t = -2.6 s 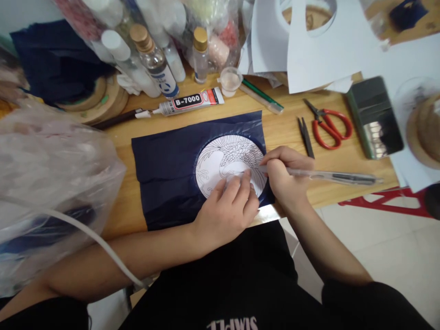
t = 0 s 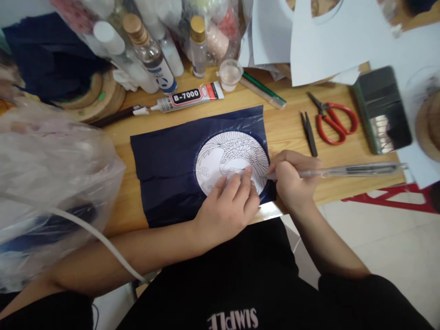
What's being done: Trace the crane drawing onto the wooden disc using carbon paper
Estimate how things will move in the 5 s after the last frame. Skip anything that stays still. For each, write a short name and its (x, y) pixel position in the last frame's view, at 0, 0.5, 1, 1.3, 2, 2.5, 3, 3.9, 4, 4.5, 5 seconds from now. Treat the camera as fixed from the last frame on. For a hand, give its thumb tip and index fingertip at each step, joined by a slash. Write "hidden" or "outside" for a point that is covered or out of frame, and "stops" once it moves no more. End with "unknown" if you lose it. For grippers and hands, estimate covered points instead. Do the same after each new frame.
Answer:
clear ballpoint pen: (331, 171) (332, 173) (329, 173) (328, 172) (325, 177) (321, 180) (369, 177) (322, 182) stops
right hand: (279, 165)/(268, 174) (278, 167)/(269, 178) (276, 170)/(270, 180) (276, 171)/(269, 183) (274, 174)/(270, 190) (272, 176)/(270, 192) (326, 149)/(307, 155) (277, 162)/(265, 167) (276, 162)/(264, 165) (275, 163)/(264, 168) (278, 164)/(265, 169)

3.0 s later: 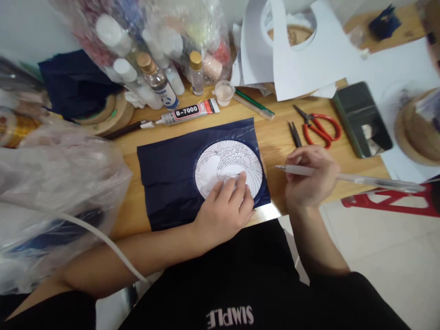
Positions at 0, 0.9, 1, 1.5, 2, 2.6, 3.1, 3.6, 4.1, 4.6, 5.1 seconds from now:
clear ballpoint pen: (345, 177) (307, 184) (305, 184) (306, 183) (307, 184) (310, 186) (312, 187) (314, 188) (314, 187) (331, 200) (313, 208)
right hand: (309, 154)/(293, 159) (268, 167)/(258, 171) (267, 167)/(257, 170) (267, 168)/(256, 172) (269, 169)/(258, 174) (270, 171)/(259, 175) (271, 172)/(260, 177) (273, 174)/(261, 180) (273, 175)/(262, 182) (292, 174)/(284, 173) (277, 185)/(264, 184)

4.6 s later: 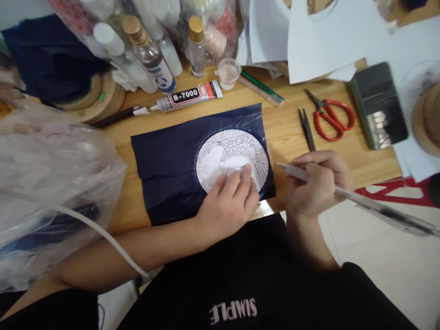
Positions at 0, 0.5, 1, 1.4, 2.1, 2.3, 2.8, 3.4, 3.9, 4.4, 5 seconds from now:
clear ballpoint pen: (347, 195) (324, 203) (327, 203) (328, 204) (328, 203) (327, 202) (332, 203) (309, 218) (289, 229) (289, 222) (286, 225)
left hand: (256, 201)/(251, 183) (252, 197)/(252, 182) (253, 198)/(252, 182) (256, 201)/(252, 182) (256, 200)/(252, 182) (253, 198)/(252, 182) (258, 201)/(252, 182) (258, 202)/(251, 183) (258, 201)/(251, 184) (259, 207)/(250, 183) (223, 182)/(224, 168)
right hand: (303, 167)/(295, 166) (284, 179)/(271, 178) (283, 181)/(270, 184) (283, 182)/(271, 186) (279, 182)/(269, 189) (278, 182)/(268, 191) (293, 178)/(284, 179) (272, 191)/(273, 174) (260, 195)/(254, 179) stops

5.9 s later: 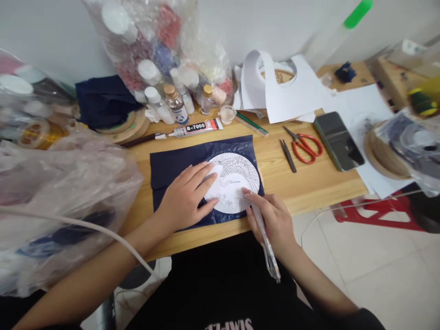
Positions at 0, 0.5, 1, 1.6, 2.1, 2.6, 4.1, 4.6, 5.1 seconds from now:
clear ballpoint pen: (265, 239) (266, 238) (270, 236) (284, 180) (270, 175) (265, 172) stops
right hand: (250, 208)/(245, 193) (252, 206)/(247, 194) (250, 204)/(246, 191) (259, 152)/(244, 150) (237, 162)/(231, 164) (236, 163)/(228, 165) (236, 165)/(228, 168) (235, 166)/(228, 171) (233, 167)/(227, 172)

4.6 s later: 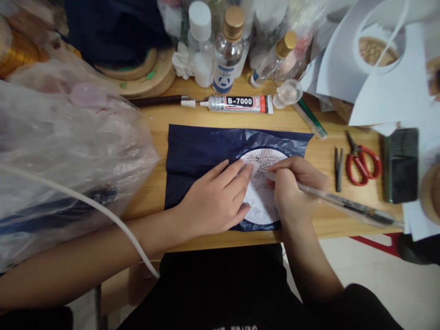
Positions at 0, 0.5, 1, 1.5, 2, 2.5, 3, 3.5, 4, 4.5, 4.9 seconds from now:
clear ballpoint pen: (329, 198) (328, 199) (327, 198) (328, 198) (336, 202) (413, 248) (319, 207) stops
right hand: (279, 171)/(269, 175) (277, 171)/(267, 176) (274, 173)/(266, 179) (278, 173)/(267, 174) (284, 173)/(272, 172) (381, 174)/(372, 174) (275, 180)/(265, 180) (274, 181)/(263, 181) (274, 181)/(262, 181) (274, 182)/(262, 184) (275, 183)/(262, 185)

